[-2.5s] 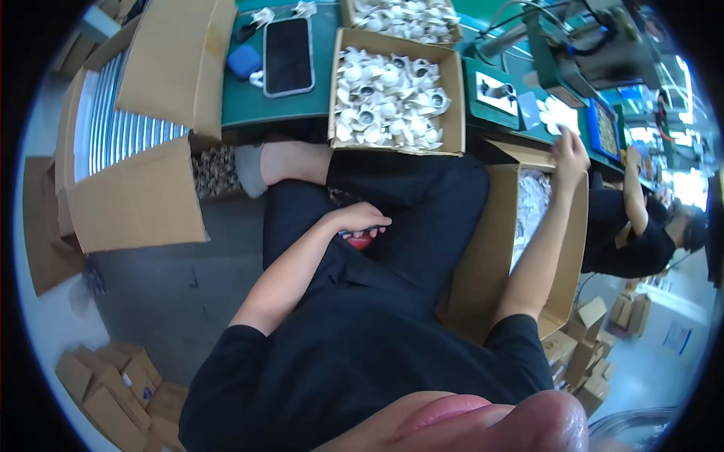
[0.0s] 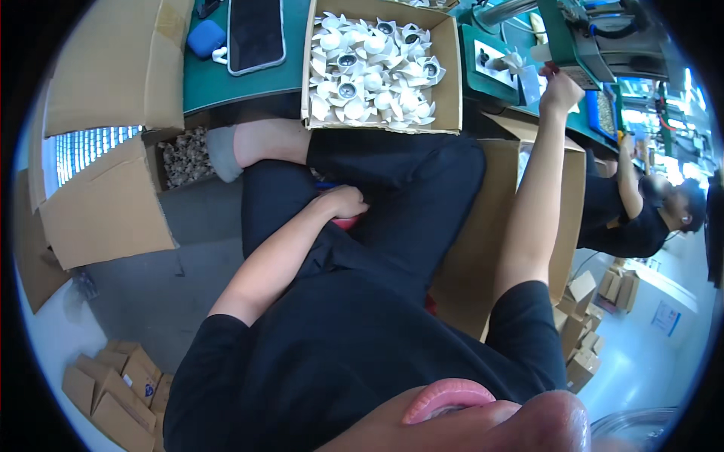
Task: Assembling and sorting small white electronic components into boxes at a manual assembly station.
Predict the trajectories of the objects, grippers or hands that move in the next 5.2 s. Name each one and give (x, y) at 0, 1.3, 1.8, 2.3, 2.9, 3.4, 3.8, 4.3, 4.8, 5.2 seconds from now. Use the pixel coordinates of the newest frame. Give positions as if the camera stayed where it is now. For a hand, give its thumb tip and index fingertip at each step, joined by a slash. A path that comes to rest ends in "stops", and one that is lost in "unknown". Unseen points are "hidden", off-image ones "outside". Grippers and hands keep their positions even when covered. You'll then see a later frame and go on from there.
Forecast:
stack of metal rings: hidden (344, 210) (354, 219) (335, 217) (340, 254) (331, 231) (340, 230) (346, 215) stops
small metal ring: hidden hidden hidden (475, 127) (487, 64) (487, 62) (491, 58) stops
left hand: (367, 209)/(355, 209) (374, 191)/(363, 205) (374, 189)/(380, 212) (348, 184)/(361, 209) (353, 227)/(359, 241) (341, 204)/(353, 219) (349, 203)/(356, 220) (358, 192)/(360, 209) stops
right hand: (552, 66)/(546, 57) (480, 77)/(493, 61) (383, 210)/(384, 195) (473, 137)/(474, 129) (496, 63)/(500, 59) (501, 83)/(504, 70) (522, 216)/(534, 216) (506, 239)/(513, 233) (509, 248)/(514, 248) (524, 238)/(529, 239)

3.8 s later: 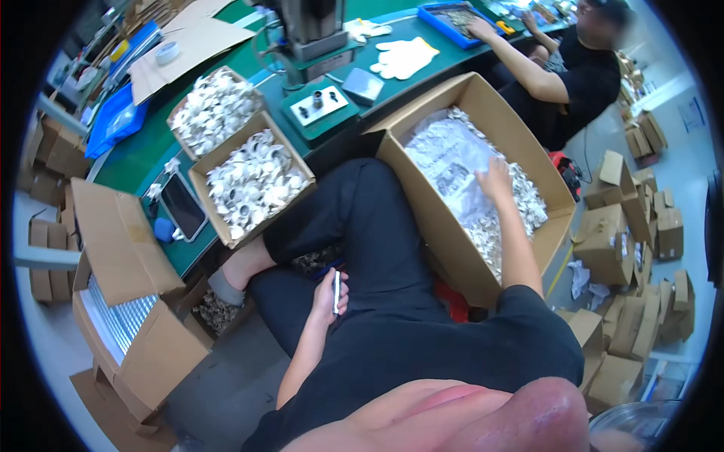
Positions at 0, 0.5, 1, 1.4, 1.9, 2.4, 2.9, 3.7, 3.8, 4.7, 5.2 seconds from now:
stack of metal rings: (337, 292) (335, 279) (336, 277) (336, 279) (339, 280) (339, 281) (345, 276) (333, 278) (327, 283) (331, 293) (330, 284)
white plastic fan impeller: hidden hidden hidden hidden (338, 92) (322, 93) (348, 88) (269, 138) hidden hidden hidden
left hand: (329, 269)/(344, 277) (331, 256)/(343, 267) (332, 255)/(343, 265) (332, 256)/(344, 266) (334, 257)/(346, 266) (336, 255)/(346, 266) (336, 253)/(347, 263) (328, 254)/(341, 263) (322, 258)/(338, 267) (332, 269)/(345, 279) (333, 259)/(342, 270)
right hand: (477, 168)/(487, 158) (487, 195)/(491, 185) (496, 200)/(502, 197) (502, 181)/(509, 177) (347, 83)/(336, 79) (326, 84)/(328, 89) (341, 68)/(334, 60) (267, 141)/(265, 112) (261, 170)/(247, 141) (311, 102)/(319, 92) (346, 97)/(349, 83)

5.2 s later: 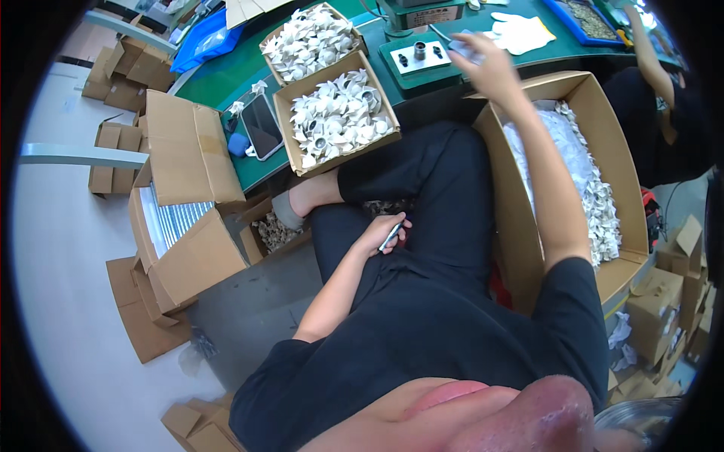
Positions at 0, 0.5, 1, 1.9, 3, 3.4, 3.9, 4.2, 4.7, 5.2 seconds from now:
white plastic fan impeller: hidden hidden hidden (542, 177) (445, 38) (418, 51) (410, 42) (414, 40) (415, 41) (417, 49)
left hand: (402, 212)/(408, 226) (409, 212)/(412, 227) (407, 212)/(410, 226) (404, 212)/(407, 226) (405, 209)/(407, 222) (404, 211)/(404, 224) (403, 211)/(403, 225) (408, 211)/(408, 225) (420, 211)/(417, 216) (416, 206)/(413, 206)
right hand: (457, 54)/(463, 40) (591, 197)/(601, 189) (597, 203)/(601, 200) (543, 180)/(548, 176) (436, 41)/(434, 31) (416, 53)/(413, 39) (420, 52)/(416, 38) (424, 55)/(416, 38) (425, 56)/(416, 41) (419, 57)/(412, 45)

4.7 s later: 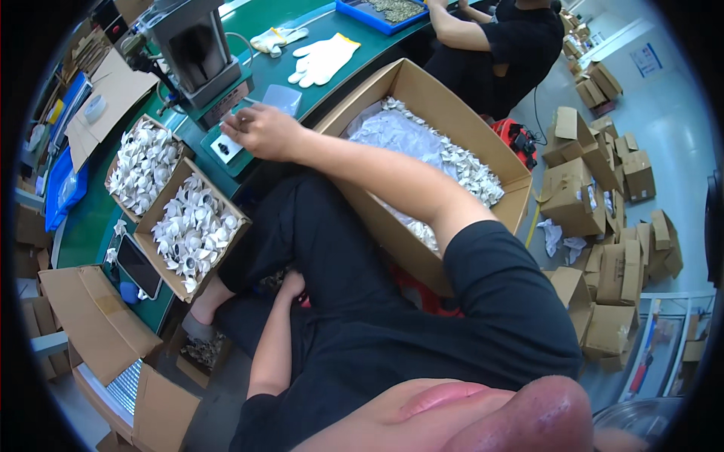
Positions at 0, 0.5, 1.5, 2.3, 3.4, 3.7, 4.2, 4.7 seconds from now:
stack of metal rings: hidden hidden hidden (303, 280) (297, 280) (278, 298) (271, 287) (284, 301)
white plastic fan impeller: (231, 123) (235, 131) (241, 127) (251, 116) (199, 207) hidden hidden hidden
small metal ring: hidden hidden hidden hidden hidden hidden (263, 261) (270, 107)
left hand: (310, 267)/(311, 272) (305, 263)/(304, 264) (305, 262)/(309, 280) (296, 265)/(305, 266) (290, 263)/(302, 265) (272, 282)/(290, 287) (259, 276)/(283, 282) (282, 284)/(298, 290)
right hand: (243, 136)/(230, 126) (238, 140)/(227, 133) (248, 141)/(233, 115) (276, 67)/(275, 69) (201, 226)/(184, 208) (275, 281)/(270, 277) (263, 264)/(257, 254) (260, 120)/(261, 107)

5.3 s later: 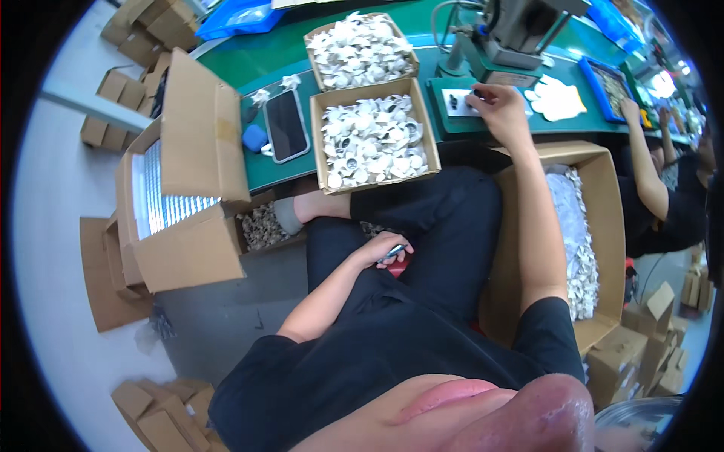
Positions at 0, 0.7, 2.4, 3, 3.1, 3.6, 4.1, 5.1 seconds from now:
left hand: (406, 241)/(410, 252) (401, 230)/(406, 240) (416, 235)/(409, 245) (420, 235)/(410, 245) (420, 235)/(411, 245) (412, 237)/(407, 241) (414, 241)/(409, 242) (430, 240)/(422, 246)
right hand: (473, 99)/(480, 91) (574, 237)/(585, 229) (476, 90)/(477, 97) (481, 88)/(479, 93) (484, 85)/(483, 91) (485, 85)/(482, 90) (479, 88)/(476, 94) (540, 95)/(537, 93)

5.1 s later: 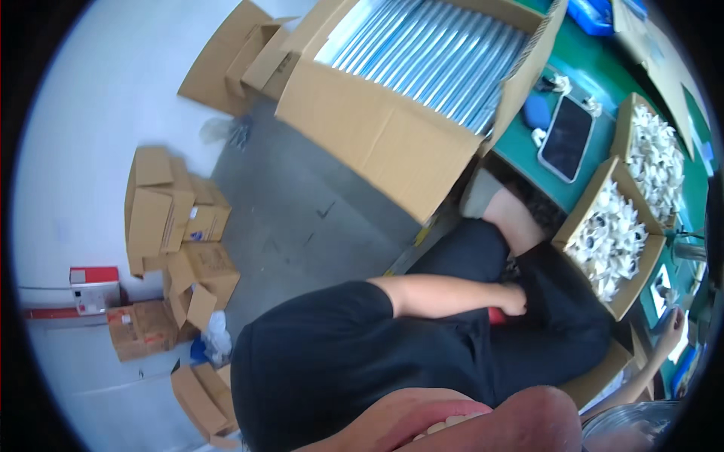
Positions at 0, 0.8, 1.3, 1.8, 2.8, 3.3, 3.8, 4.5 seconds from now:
stack of metal rings: hidden hidden hidden hidden hidden (540, 287) (538, 302) (489, 316)
left hand: (523, 310)/(511, 305) (511, 294)/(503, 287) (509, 302)/(508, 294) (511, 299)/(501, 296) (515, 291)/(506, 290) (547, 297)/(550, 296) (548, 296)/(542, 310) (504, 318)/(495, 330)
right hand: (675, 301)/(674, 296) (668, 282)/(670, 290) (677, 289)/(683, 287) (674, 295)/(681, 290) (631, 260)/(653, 256) (575, 303)/(583, 300) (549, 314)/(554, 307) (662, 275)/(669, 275)

